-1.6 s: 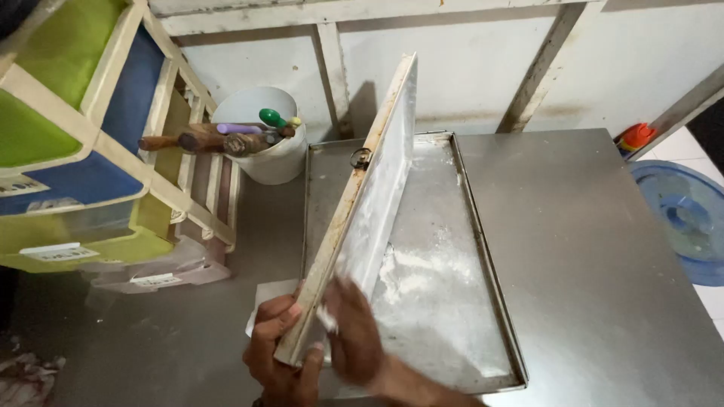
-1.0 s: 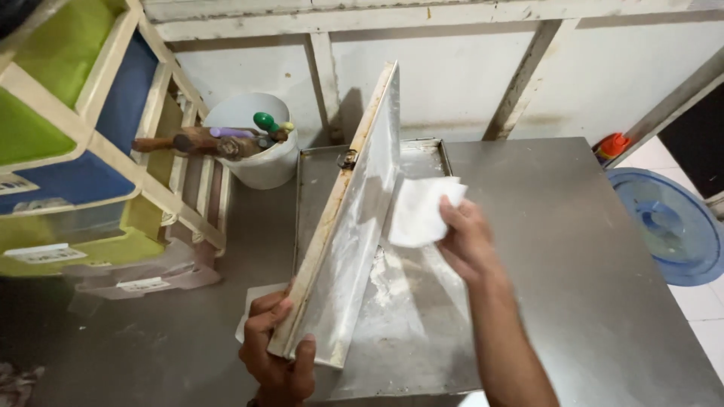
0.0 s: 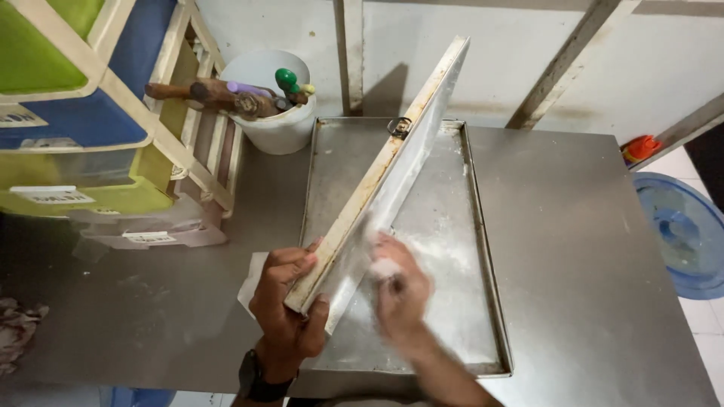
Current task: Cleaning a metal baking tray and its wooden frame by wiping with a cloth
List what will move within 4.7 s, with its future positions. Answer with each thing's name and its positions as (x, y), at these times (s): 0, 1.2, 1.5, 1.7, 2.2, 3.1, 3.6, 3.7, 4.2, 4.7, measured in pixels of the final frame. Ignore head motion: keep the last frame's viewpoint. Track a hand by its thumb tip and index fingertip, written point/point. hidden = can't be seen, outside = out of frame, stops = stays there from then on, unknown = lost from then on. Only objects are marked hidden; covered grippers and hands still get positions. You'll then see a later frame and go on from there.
metal baking tray with ring handle: (382, 187) (380, 188) (385, 191) (388, 190) (390, 191) (403, 182) (397, 177) (394, 175) (390, 174) (386, 175)
white wiping cloth: (382, 260) (384, 205) (397, 179) (402, 172) (406, 159) (358, 253) (335, 281) (344, 244) (349, 229) (358, 209)
left hand: (320, 294)/(313, 263) (320, 310)/(314, 285) (328, 313)/(325, 287) (332, 311)/(327, 284) (327, 311)/(325, 278) (329, 302)/(321, 272) (323, 288)/(317, 264) (322, 289)/(313, 261) (315, 282)/(306, 259) (313, 283)/(303, 256)
right hand: (374, 268)/(366, 255) (383, 201)/(386, 180) (393, 184)/(401, 159) (400, 168)/(404, 147) (402, 160)/(411, 142) (365, 271)/(368, 239) (323, 301)/(333, 259) (339, 261)/(360, 231) (336, 250)/(355, 209) (337, 239)/(358, 198)

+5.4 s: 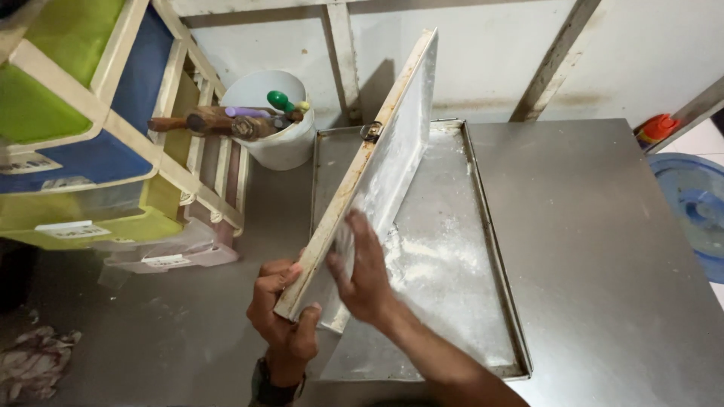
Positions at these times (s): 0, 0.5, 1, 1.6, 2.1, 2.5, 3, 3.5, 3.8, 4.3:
white wiping cloth: (345, 234) (346, 234) (360, 205) (337, 234) (335, 243) (363, 193) (363, 195) (361, 192) (336, 223) (336, 218)
right hand: (330, 251)/(336, 220) (328, 254)/(339, 218) (336, 238)/(361, 194) (321, 267)/(346, 219) (315, 293)/(336, 246) (350, 218)/(365, 193) (344, 229)/(359, 196) (347, 222)/(365, 195) (321, 263)/(335, 218) (320, 258)/(334, 213)

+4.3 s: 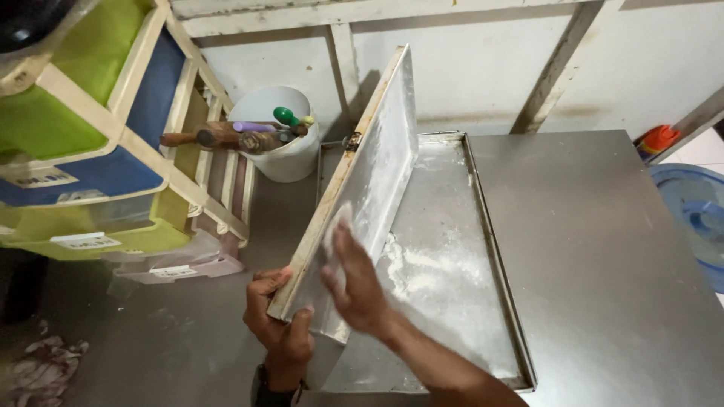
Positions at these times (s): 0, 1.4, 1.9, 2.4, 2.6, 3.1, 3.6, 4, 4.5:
white wiping cloth: (337, 228) (336, 233) (361, 209) (368, 198) (360, 202) (345, 243) (366, 202) (363, 206) (346, 245)
left hand: (303, 308)/(289, 282) (305, 308)/(289, 282) (306, 308)/(292, 282) (316, 309)/(302, 283) (319, 310)/(306, 282) (318, 310)/(302, 283) (320, 310)/(304, 281) (319, 305)/(303, 277) (319, 300)/(302, 275)
right hand: (322, 267)/(335, 223) (315, 273)/(332, 226) (351, 219)/(365, 196) (359, 202)/(370, 184) (343, 219)/(365, 183) (334, 283)/(346, 241) (354, 221)/(366, 199) (352, 229)/(366, 199) (337, 280)/(350, 238)

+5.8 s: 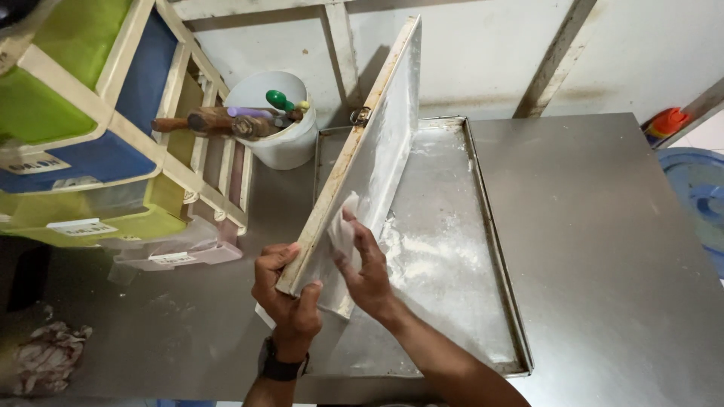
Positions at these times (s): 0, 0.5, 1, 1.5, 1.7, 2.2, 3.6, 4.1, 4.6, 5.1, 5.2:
metal baking tray with ring handle: (364, 170) (353, 170) (348, 169) (341, 169) (342, 171) (344, 174) (352, 177) (353, 175) (366, 174) stops
white wiping cloth: (343, 224) (320, 277) (313, 251) (329, 299) (306, 287) (330, 303) (341, 303) (347, 300) (339, 282) (340, 280) (352, 274)
left hand: (313, 281)/(297, 256) (297, 270)/(281, 250) (295, 267)/(285, 251) (284, 268)/(277, 252) (291, 275)/(282, 256) (297, 274)/(289, 255) (316, 281)/(304, 259) (313, 274)/(302, 257) (317, 272)/(307, 255) (308, 267)/(299, 248) (307, 267)/(299, 248)
right hand: (334, 250)/(343, 218) (329, 294)/(315, 294) (310, 249)/(311, 250) (345, 300)/(334, 310) (319, 285)/(300, 296) (333, 304)/(330, 314) (357, 321)/(345, 314) (350, 331)/(346, 302) (343, 324)/(337, 289) (340, 317)/(337, 282) (349, 296)/(351, 268)

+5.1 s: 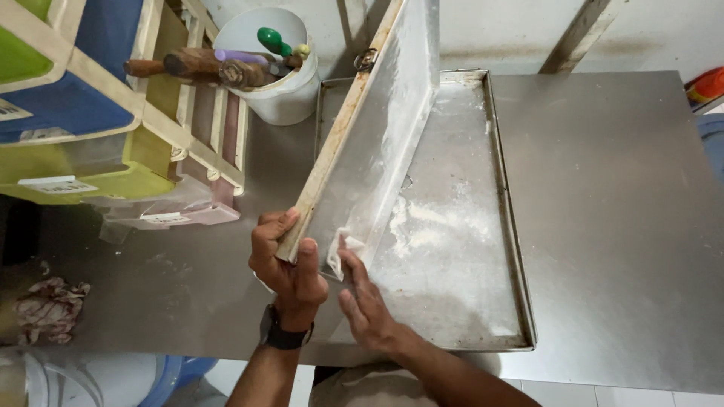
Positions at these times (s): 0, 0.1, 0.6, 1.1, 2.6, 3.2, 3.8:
white wiping cloth: (342, 251) (354, 244) (346, 234) (350, 229) (352, 223) (351, 242) (354, 237)
left hand: (306, 242)/(296, 219) (304, 241)/(296, 219) (305, 243)/(295, 221) (313, 241)/(300, 224) (323, 243)/(309, 226) (326, 242)/(311, 223) (328, 241)/(314, 226)
right hand: (341, 291)/(339, 253) (351, 268)/(354, 236) (347, 271)/(337, 230) (351, 261)/(343, 223) (360, 269)/(344, 221) (355, 289)/(348, 241) (348, 282)/(351, 234)

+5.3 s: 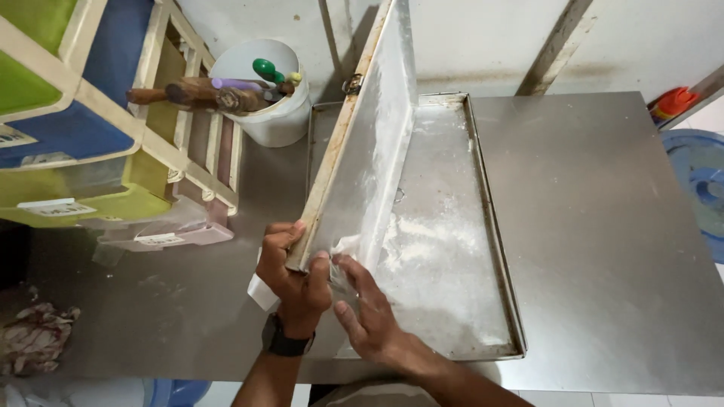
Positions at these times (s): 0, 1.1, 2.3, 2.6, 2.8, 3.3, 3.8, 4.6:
white wiping cloth: (344, 253) (360, 201) (355, 221) (351, 189) (364, 185) (359, 210) (353, 239) (366, 243)
left hand: (318, 253)/(302, 238) (329, 255)/(314, 241) (325, 253)/(311, 241) (331, 260)/(314, 246) (329, 254)/(313, 240) stops
right hand: (339, 303)/(342, 260) (352, 220)/(358, 188) (348, 247)/(350, 222) (351, 231)/(345, 184) (363, 209)/(362, 178) (358, 240)/(358, 203) (356, 267)/(353, 229) (361, 258)/(368, 233)

